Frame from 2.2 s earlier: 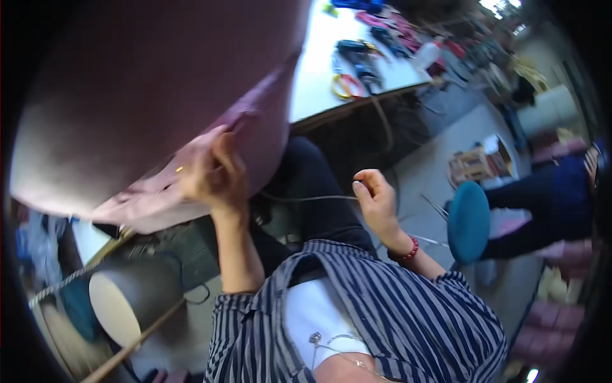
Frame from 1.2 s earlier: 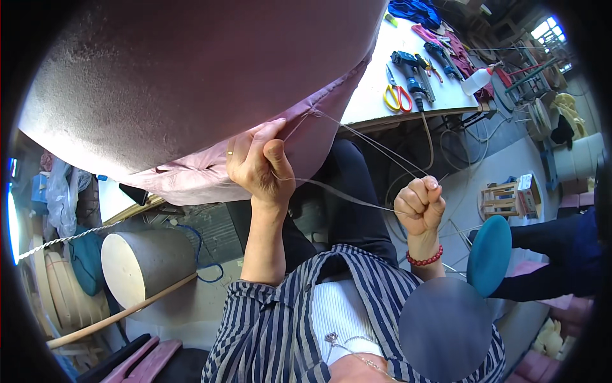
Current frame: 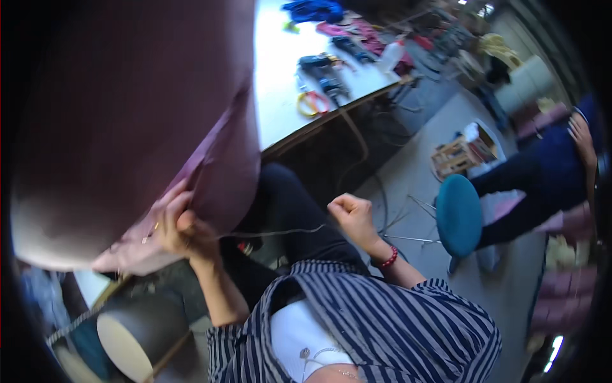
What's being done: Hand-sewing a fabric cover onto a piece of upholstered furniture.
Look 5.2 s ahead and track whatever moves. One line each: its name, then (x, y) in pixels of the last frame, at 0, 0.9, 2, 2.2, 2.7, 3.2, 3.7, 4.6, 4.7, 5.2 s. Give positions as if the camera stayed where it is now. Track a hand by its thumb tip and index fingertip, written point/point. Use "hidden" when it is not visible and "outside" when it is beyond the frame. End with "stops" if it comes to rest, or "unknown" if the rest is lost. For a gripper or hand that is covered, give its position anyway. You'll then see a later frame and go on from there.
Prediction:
needle with white thread: (279, 233) (224, 161) (257, 260) (261, 254) (275, 237) (184, 242) (168, 251) (302, 238) (322, 237) (281, 177)
pink velvet fabric cover: (212, 182) (198, 195) (183, 214) (183, 214) (183, 214) (188, 209) (197, 207) (194, 207) (194, 207) (199, 198)
left hand: (183, 209)/(187, 193) (184, 213)/(191, 217) (176, 355)/(186, 330) (216, 315)/(188, 330) (197, 288)/(185, 298) (180, 268)/(177, 281) (158, 284)/(165, 306) (228, 308)/(218, 303) (207, 304)/(198, 302) (173, 213)/(163, 200)
right hand: (331, 205)/(333, 207) (251, 164)/(256, 163) (321, 159)/(316, 159) (358, 146)/(355, 146) (398, 144)/(397, 142) (244, 168)/(247, 171) (230, 157)/(232, 161) (368, 143)/(365, 144) (386, 152)/(385, 154) (273, 122)/(265, 120)

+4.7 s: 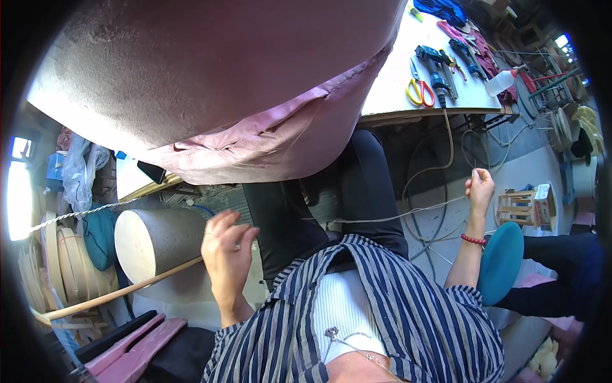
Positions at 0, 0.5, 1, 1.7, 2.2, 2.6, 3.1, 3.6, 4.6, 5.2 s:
needle with white thread: (382, 219) (393, 143) hidden hidden hidden hidden hidden hidden hidden hidden
pink velvet fabric cover: (282, 136) (291, 130) (294, 126) (272, 136) (275, 138) (275, 138) (282, 131) (284, 126) (293, 131) (292, 132)
left hand: (253, 233)/(245, 228) (269, 131)/(264, 113) (273, 120)/(271, 108) (225, 129)/(218, 129) (258, 144)/(247, 142) (253, 139)/(251, 137) (253, 125)/(251, 126) (261, 117)/(254, 121) (259, 104)/(251, 96) (260, 115)/(258, 112)
right hand: (474, 169)/(471, 170) (407, 90)/(400, 84) (379, 72)/(374, 60) (311, 139)/(317, 135) (398, 131)/(393, 123) (284, 126)/(268, 113) (283, 117)/(271, 113) (289, 151)/(277, 147) (296, 135)/(280, 117) (296, 136)/(282, 116)

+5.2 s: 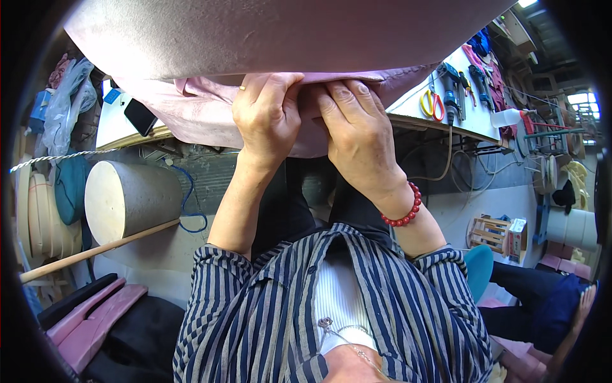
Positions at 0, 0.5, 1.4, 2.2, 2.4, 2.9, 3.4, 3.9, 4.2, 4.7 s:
pink velvet fabric cover: (308, 110) (312, 108) (318, 108) (341, 109) (344, 106) (335, 103) (326, 105) (325, 106) (312, 109) (312, 108)
left hand: (293, 82)/(295, 77) (295, 86)/(299, 85) (294, 84)/(299, 82) (340, 78)/(327, 72) (333, 76)/(327, 76) (322, 78)/(300, 78) (302, 83)/(311, 70) (296, 109)/(307, 79) (297, 87)/(300, 74) (273, 77)/(272, 74)
right hand: (328, 114)/(319, 89) (339, 107)/(329, 94) (382, 85)/(387, 68) (365, 79)/(364, 69) (368, 78)/(367, 68) (370, 71)/(365, 62) (373, 73)/(366, 66) (370, 75)/(361, 70) (371, 74)/(364, 69) (372, 68)/(365, 65)

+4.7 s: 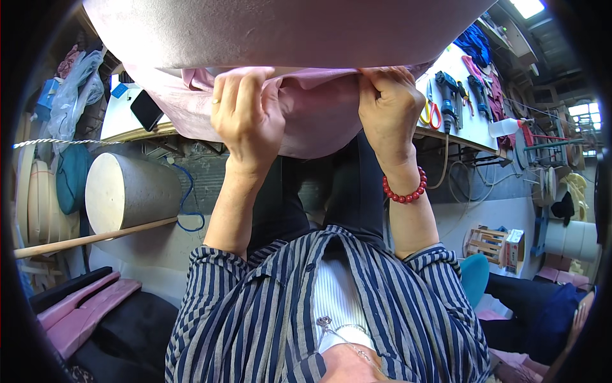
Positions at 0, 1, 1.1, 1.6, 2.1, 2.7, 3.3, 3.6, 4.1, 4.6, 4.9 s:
pink velvet fabric cover: (306, 107) (317, 108) (317, 109) (315, 108) (312, 109) (313, 109) (321, 109) stops
left hand: (271, 77)/(270, 74) (300, 81)/(300, 78) (302, 81)/(299, 80) (294, 82)/(280, 63) (289, 86)/(293, 75) (290, 87)/(294, 78) (308, 86)/(312, 75) (304, 81)/(308, 73) (303, 84)/(311, 75) (297, 78)/(306, 62) (298, 65)/(297, 61)
right hand: (364, 71)/(358, 68) (363, 69)/(363, 62) (362, 72)/(362, 64) (358, 72)/(350, 57) (364, 75)/(358, 63) (367, 74)/(356, 63) (363, 73)/(358, 64) (355, 79)/(357, 68) (353, 79)/(351, 65) (358, 76)/(355, 67) (359, 67)/(360, 62)

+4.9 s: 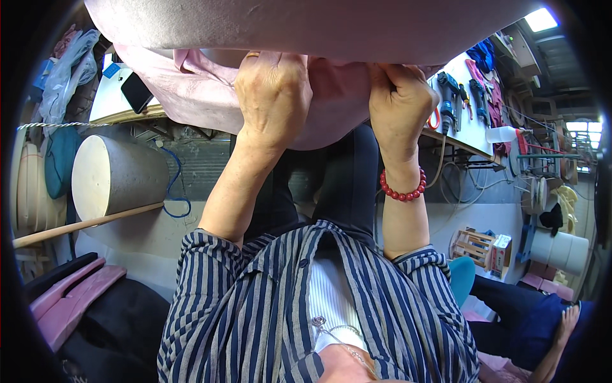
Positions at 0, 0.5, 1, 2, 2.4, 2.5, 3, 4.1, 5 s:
pink velvet fabric cover: (323, 101) (324, 101) (326, 102) (333, 103) (337, 102) (340, 100) (337, 101) (337, 97) (328, 101)
left hand: (303, 52)/(303, 47) (293, 64)/(309, 46) (293, 65)/(307, 47) (318, 79)/(321, 69) (334, 69)/(331, 60) (329, 62)/(331, 57) (314, 65)/(304, 50) (316, 69)/(322, 59) (322, 74)/(323, 57)

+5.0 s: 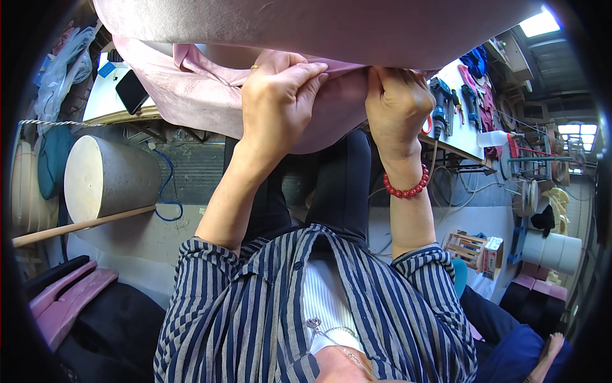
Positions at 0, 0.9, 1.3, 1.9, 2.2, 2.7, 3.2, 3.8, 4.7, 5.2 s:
pink velvet fabric cover: (325, 105) (320, 106) (319, 107) (321, 108) (320, 109) (325, 108) (343, 100) (335, 100) (326, 104) (319, 114)
left hand: (320, 78)/(321, 62) (302, 76)/(308, 72) (297, 90)/(305, 83) (298, 87)/(317, 70) (298, 93)/(322, 71) (297, 86)/(325, 71) (302, 89)/(324, 74) (312, 86)/(323, 76) (305, 88)/(324, 77) (307, 96)/(325, 83)
right hand: (373, 64)/(373, 56) (376, 69)/(364, 57) (370, 72)/(361, 62) (367, 75)/(360, 68) (367, 82)/(359, 76) (373, 120)/(383, 101) (317, 121)/(322, 84) (291, 128)/(291, 113) (332, 110)/(369, 80) (323, 103)/(362, 80)

